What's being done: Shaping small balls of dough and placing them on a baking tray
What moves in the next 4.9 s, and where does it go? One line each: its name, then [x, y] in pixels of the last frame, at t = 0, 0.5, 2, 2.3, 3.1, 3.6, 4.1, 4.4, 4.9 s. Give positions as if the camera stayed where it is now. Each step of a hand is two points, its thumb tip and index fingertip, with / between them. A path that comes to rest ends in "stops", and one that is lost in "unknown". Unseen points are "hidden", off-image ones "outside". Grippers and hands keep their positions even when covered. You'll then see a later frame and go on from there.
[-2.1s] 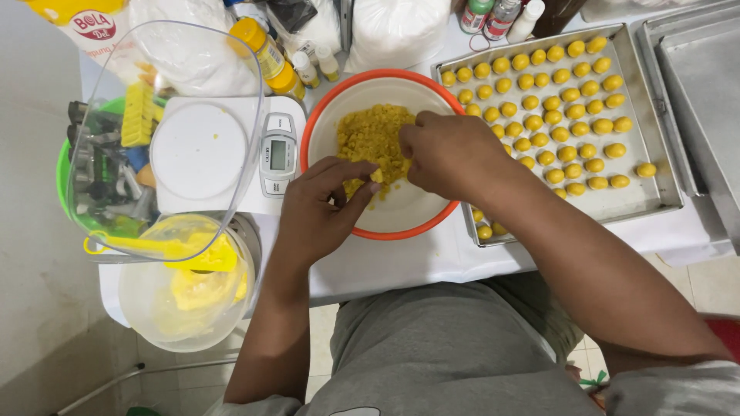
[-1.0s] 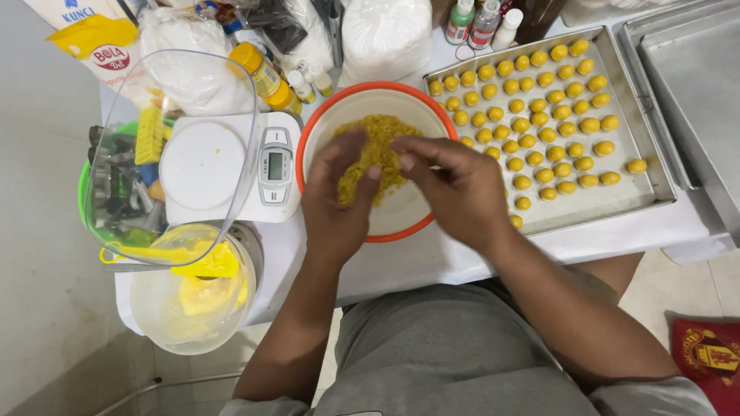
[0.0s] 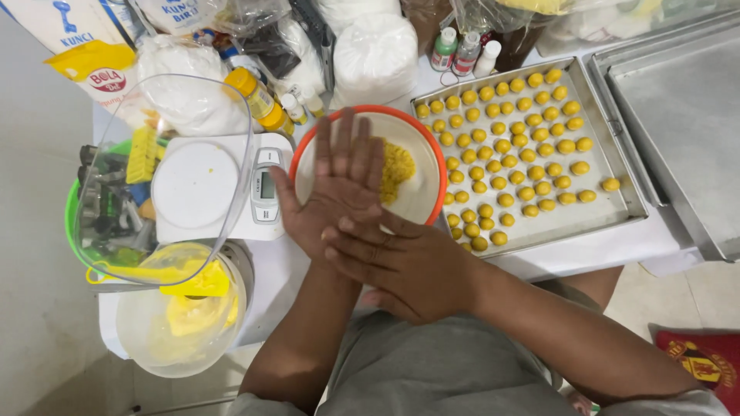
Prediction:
small yellow dough ball: hidden hidden [399, 206] [396, 213] [410, 213] [389, 208] [398, 205] [400, 208] [384, 197]
left hand: [278, 169]/[334, 123] [304, 174]/[383, 124] [360, 181]/[407, 155] [371, 204]/[398, 162] [411, 216]/[415, 201] [399, 215]/[394, 201] [408, 208]/[402, 194] [412, 215]/[404, 196] [383, 199]/[381, 190]
right hand: [363, 293]/[330, 248] [374, 258]/[353, 221] [408, 208]/[408, 196] [410, 220]/[403, 201] [419, 216]/[420, 215] [430, 197]/[429, 189] [408, 216]/[410, 205] [417, 213]/[415, 210] [424, 200]/[422, 193]

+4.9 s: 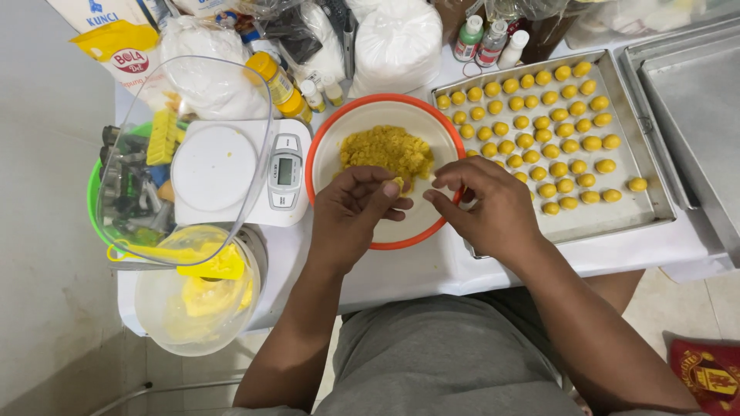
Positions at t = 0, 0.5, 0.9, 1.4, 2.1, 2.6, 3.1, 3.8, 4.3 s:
small yellow dough ball: [397, 184] [421, 195] hidden hidden hidden hidden hidden hidden hidden
left hand: [395, 186]/[394, 177] [380, 174]/[411, 159] [335, 159]/[411, 124] [305, 157]/[377, 111] [307, 165]/[371, 118] [413, 182]/[470, 157] [379, 181]/[459, 154] [397, 208]/[480, 194] [401, 215]/[464, 194]
right hand: [437, 189]/[435, 181] [416, 206]/[414, 187] [377, 253]/[359, 203] [393, 249]/[367, 218] [381, 255]/[355, 217] [384, 231]/[358, 188] [339, 293]/[304, 217] [347, 333]/[307, 283] [382, 302]/[363, 250]

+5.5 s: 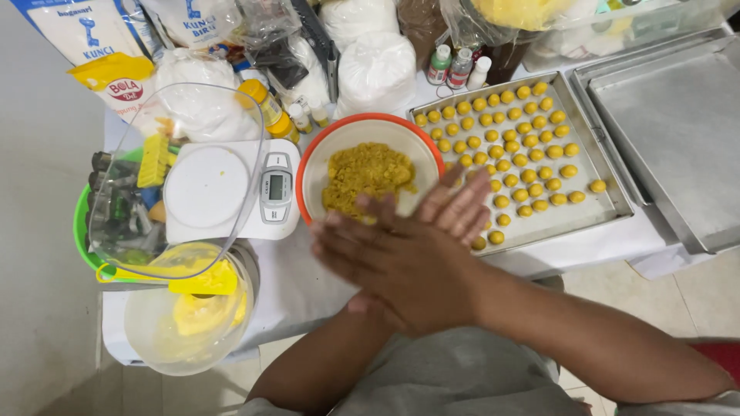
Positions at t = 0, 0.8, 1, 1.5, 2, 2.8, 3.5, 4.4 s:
small yellow dough ball: hidden hidden hidden hidden hidden [415, 233] [569, 207] [522, 230]
left hand: [393, 201]/[456, 164] [361, 202]/[388, 161] [366, 186]/[433, 151] [354, 193]/[414, 159] [363, 190]/[408, 156] [378, 179]/[430, 171] [362, 184]/[391, 174] [394, 196]/[393, 182]
right hand: [352, 303]/[316, 245] [377, 270]/[342, 226] [352, 311]/[312, 256] [344, 319]/[309, 264] [364, 294]/[332, 240] [423, 244]/[413, 221] [566, 225]/[576, 199] [527, 239]/[534, 226]

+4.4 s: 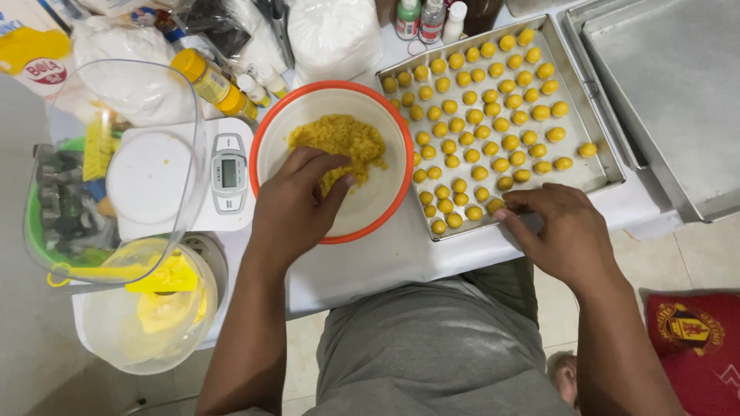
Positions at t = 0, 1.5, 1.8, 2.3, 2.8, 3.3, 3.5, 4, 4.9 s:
small yellow dough ball: hidden [369, 180] [355, 179] [361, 179] [372, 175] [394, 169] [392, 172] [391, 175] hidden
left hand: [348, 181]/[347, 165] [371, 187]/[362, 169] [363, 189]/[353, 170] [368, 192]/[358, 170] [365, 190]/[364, 173] [386, 188]/[379, 165] [390, 184]/[387, 166] [384, 181]/[382, 168] [283, 153]/[348, 106]
right hand: [500, 217]/[510, 201] [392, 210]/[394, 180] [360, 191]/[353, 168] [371, 186]/[361, 172] [383, 179]/[376, 162] [397, 178]/[391, 150] [399, 179]/[387, 156] [397, 187]/[393, 156] [331, 258]/[313, 204]

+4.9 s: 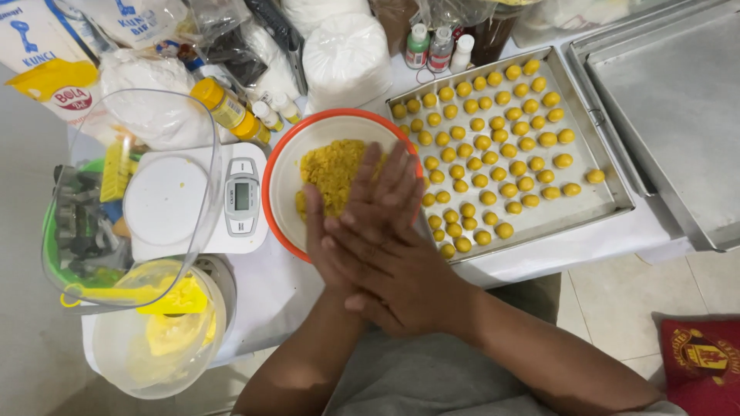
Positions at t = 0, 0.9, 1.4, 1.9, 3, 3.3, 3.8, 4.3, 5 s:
left hand: [302, 189]/[366, 144] [290, 192]/[353, 143] [288, 201]/[338, 143] [338, 202]/[409, 159] [327, 198]/[399, 156] [318, 198]/[381, 147] [315, 195]/[380, 143] [302, 194]/[365, 135] [312, 186]/[388, 132]
right hand: [347, 294]/[330, 240] [379, 268]/[354, 228] [366, 320]/[332, 280] [372, 291]/[346, 247] [388, 327]/[345, 275] [393, 338]/[347, 292] [392, 285]/[363, 248] [404, 305]/[368, 276] [397, 318]/[359, 282]

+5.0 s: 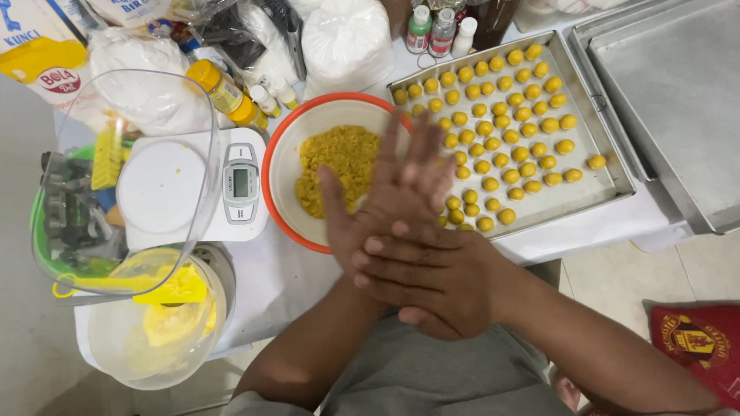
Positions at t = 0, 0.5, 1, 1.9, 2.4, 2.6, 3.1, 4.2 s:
small yellow dough ball: hidden [387, 215] hidden hidden hidden [425, 224] [573, 200] [529, 217]
left hand: [319, 168]/[396, 113] [305, 169]/[383, 116] [328, 164]/[412, 115] [327, 180]/[399, 134] [367, 178]/[453, 144] [360, 175]/[437, 140] [334, 159]/[341, 140] [339, 197]/[336, 188]
right hand: [406, 303]/[368, 267] [411, 248]/[382, 216] [388, 315]/[351, 279] [419, 307]/[383, 273] [420, 287]/[402, 252] [428, 236]/[419, 204] [566, 213]/[585, 195] [541, 214]/[538, 211]

